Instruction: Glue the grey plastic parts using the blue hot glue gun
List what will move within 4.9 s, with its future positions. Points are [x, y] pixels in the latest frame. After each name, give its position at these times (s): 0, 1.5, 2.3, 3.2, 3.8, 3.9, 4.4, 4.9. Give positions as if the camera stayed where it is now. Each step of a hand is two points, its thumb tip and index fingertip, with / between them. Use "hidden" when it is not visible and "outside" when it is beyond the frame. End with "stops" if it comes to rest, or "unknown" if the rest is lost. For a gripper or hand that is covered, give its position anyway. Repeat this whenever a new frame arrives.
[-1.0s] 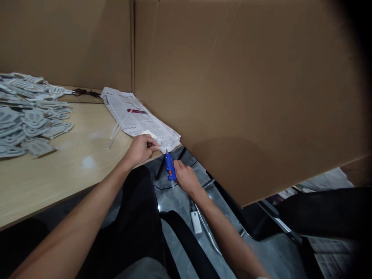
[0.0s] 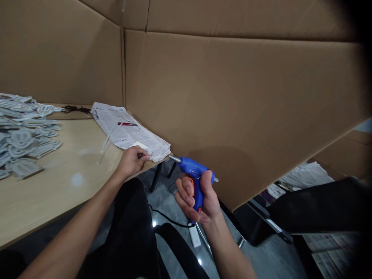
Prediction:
blue hot glue gun: [195, 171] [183, 213] [170, 232] [173, 152] [161, 134] [156, 130] [133, 128] [137, 131]
left hand: [150, 156]/[150, 159] [150, 157]/[151, 159] [150, 158]/[151, 160] [148, 158]/[150, 161] [143, 161]/[147, 162] [142, 162]/[148, 163] [104, 180]/[113, 184] [103, 178]/[109, 180]
right hand: [208, 168]/[192, 194] [177, 201]/[169, 206] [165, 205]/[169, 208] [167, 167]/[161, 159] [158, 133]/[150, 144] [154, 130]/[146, 142] [126, 126]/[126, 137] [129, 131]/[131, 141]

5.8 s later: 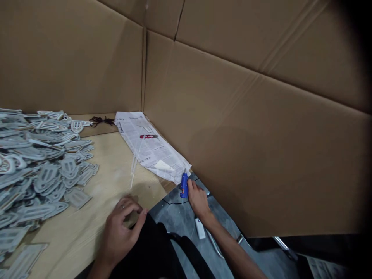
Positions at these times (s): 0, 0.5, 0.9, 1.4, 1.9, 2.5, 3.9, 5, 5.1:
blue hot glue gun: [184, 185] [186, 188] [185, 189] [195, 187] [206, 179] [199, 179] [185, 181] [202, 190] [204, 190]
left hand: [144, 210]/[140, 218] [171, 203]/[171, 183] [172, 190]/[168, 175] [171, 189]/[167, 176] [163, 199]/[162, 182] [161, 200]/[160, 184] [165, 190]/[165, 180] [166, 190]/[168, 178] [166, 192]/[169, 179]
right hand: [190, 189]/[188, 187] [192, 191]/[189, 189] [191, 191]/[189, 190] [192, 191]/[192, 188] [207, 181]/[199, 189] [193, 181]/[190, 187] [190, 183]/[189, 180] [195, 199]/[198, 200] [197, 200]/[199, 200]

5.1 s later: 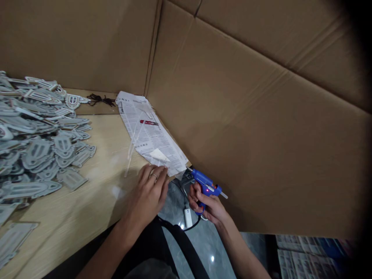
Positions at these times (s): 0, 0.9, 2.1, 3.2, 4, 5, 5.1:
blue hot glue gun: [205, 184] [191, 187] [190, 182] [178, 168] stops
left hand: [167, 183]/[170, 170] [188, 212]/[189, 196] [159, 177]/[163, 173] [169, 163]/[168, 166] [170, 164]/[169, 168] stops
right hand: [198, 194]/[198, 194] [184, 201]/[182, 198] [182, 189]/[184, 189] [168, 175]/[174, 178] [168, 178]/[175, 178] stops

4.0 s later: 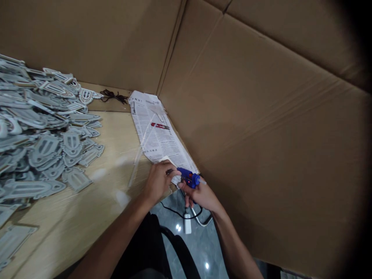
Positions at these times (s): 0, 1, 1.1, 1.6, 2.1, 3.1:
blue hot glue gun: [189, 178] [189, 180] [190, 180] [192, 182] [211, 177] [201, 174]
left hand: [180, 171]/[178, 175] [181, 172]/[178, 178] [181, 172]/[179, 177] [180, 172]/[179, 177] [176, 169]/[177, 172] [171, 171]/[174, 170]
right hand: [177, 186]/[184, 186] [178, 190]/[184, 188] [178, 189]/[184, 188] [182, 195]/[189, 192] [204, 188]/[205, 187] [190, 181]/[194, 183]

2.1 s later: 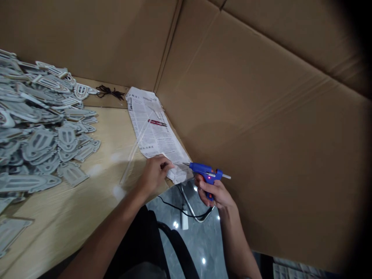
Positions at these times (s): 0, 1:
blue hot glue gun: [206, 173] [197, 170]
right hand: [199, 183]/[201, 183] [186, 176]/[190, 179]

